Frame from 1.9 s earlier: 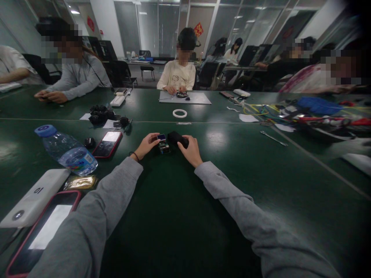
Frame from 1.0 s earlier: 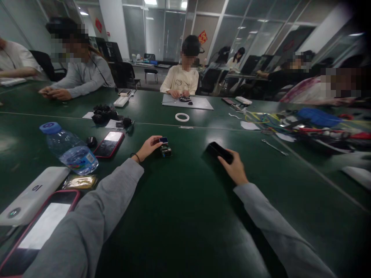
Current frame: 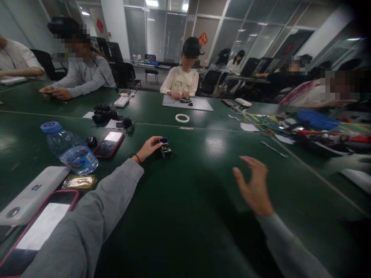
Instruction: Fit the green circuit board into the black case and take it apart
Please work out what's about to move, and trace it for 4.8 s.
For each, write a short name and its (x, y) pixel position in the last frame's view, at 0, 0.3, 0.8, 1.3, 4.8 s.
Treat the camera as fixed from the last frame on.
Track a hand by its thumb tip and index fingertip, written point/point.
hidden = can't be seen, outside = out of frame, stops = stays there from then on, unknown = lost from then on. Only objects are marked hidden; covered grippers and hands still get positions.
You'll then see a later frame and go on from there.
right hand: (223, 171)/(227, 157) (163, 159)/(164, 145) (173, 150)/(173, 143) (170, 150)/(175, 143) unknown

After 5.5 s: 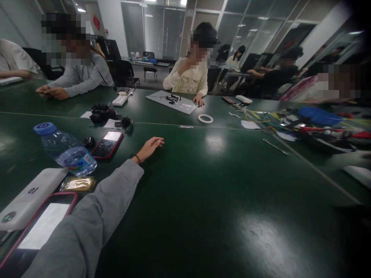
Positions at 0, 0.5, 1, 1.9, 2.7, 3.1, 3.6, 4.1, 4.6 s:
black plastic case: hidden (182, 143) (167, 152) (168, 151) (171, 149) stops
green circuit board with small display: hidden (183, 139) (166, 149) (168, 149) (171, 146) stops

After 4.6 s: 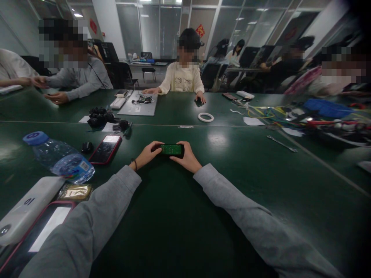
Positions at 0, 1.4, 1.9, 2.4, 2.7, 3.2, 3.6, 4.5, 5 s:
black plastic case: (173, 150) (171, 148) (171, 147) (173, 146) (175, 143) (174, 149) (176, 145) stops
right hand: (173, 157)/(178, 144) (177, 152)/(177, 144) (177, 152)/(177, 144) (178, 152)/(179, 140) (183, 155)/(173, 145) (170, 161)/(172, 146) (176, 153)/(179, 138) (178, 151)/(181, 140) (178, 155)/(179, 142)

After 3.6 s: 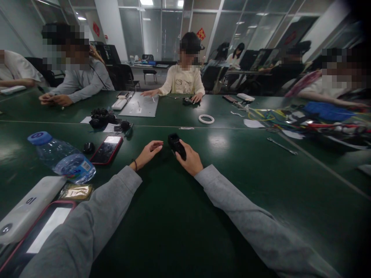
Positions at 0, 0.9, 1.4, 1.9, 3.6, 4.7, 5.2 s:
black plastic case: (177, 146) (180, 145) (179, 148) (179, 161) (184, 159) hidden hidden
green circuit board with small display: hidden (171, 148) (171, 149) (168, 158) (169, 161) stops
left hand: (162, 147)/(163, 143) (164, 151)/(165, 144) (164, 153)/(165, 142) (164, 163)/(163, 153) (165, 163)/(164, 155) stops
right hand: (177, 154)/(180, 139) (179, 152)/(182, 141) (179, 156)/(180, 143) (178, 173)/(179, 159) (194, 161)/(192, 158) unknown

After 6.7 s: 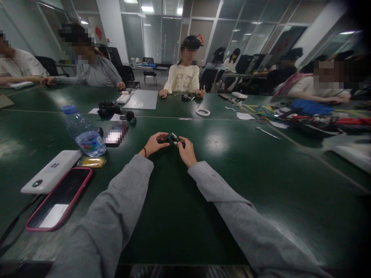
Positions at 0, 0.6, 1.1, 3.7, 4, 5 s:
green circuit board with small display: (174, 140) (175, 140) (178, 139) hidden hidden (192, 135)
left hand: (169, 145)/(168, 135) (165, 137)/(166, 134) stops

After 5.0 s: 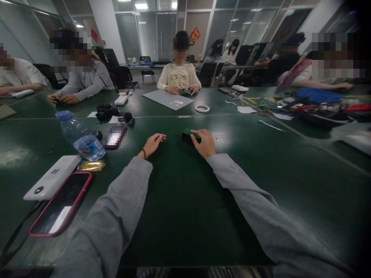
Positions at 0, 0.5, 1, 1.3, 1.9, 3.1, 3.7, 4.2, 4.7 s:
black plastic case: (190, 138) (187, 139) (187, 139) (186, 139) (186, 138) (182, 141) (176, 144) (176, 143) (175, 141)
green circuit board with small display: (190, 133) (187, 133) (186, 133) (186, 133) (187, 135) (182, 137) (175, 144) stops
right hand: (193, 135)/(192, 129) (192, 136)/(190, 129) (191, 138)/(188, 131) (191, 137)/(189, 129) (187, 140)/(190, 131) (183, 145)/(186, 135) (178, 150)/(178, 139) (177, 149)/(179, 136) (185, 139)/(183, 134)

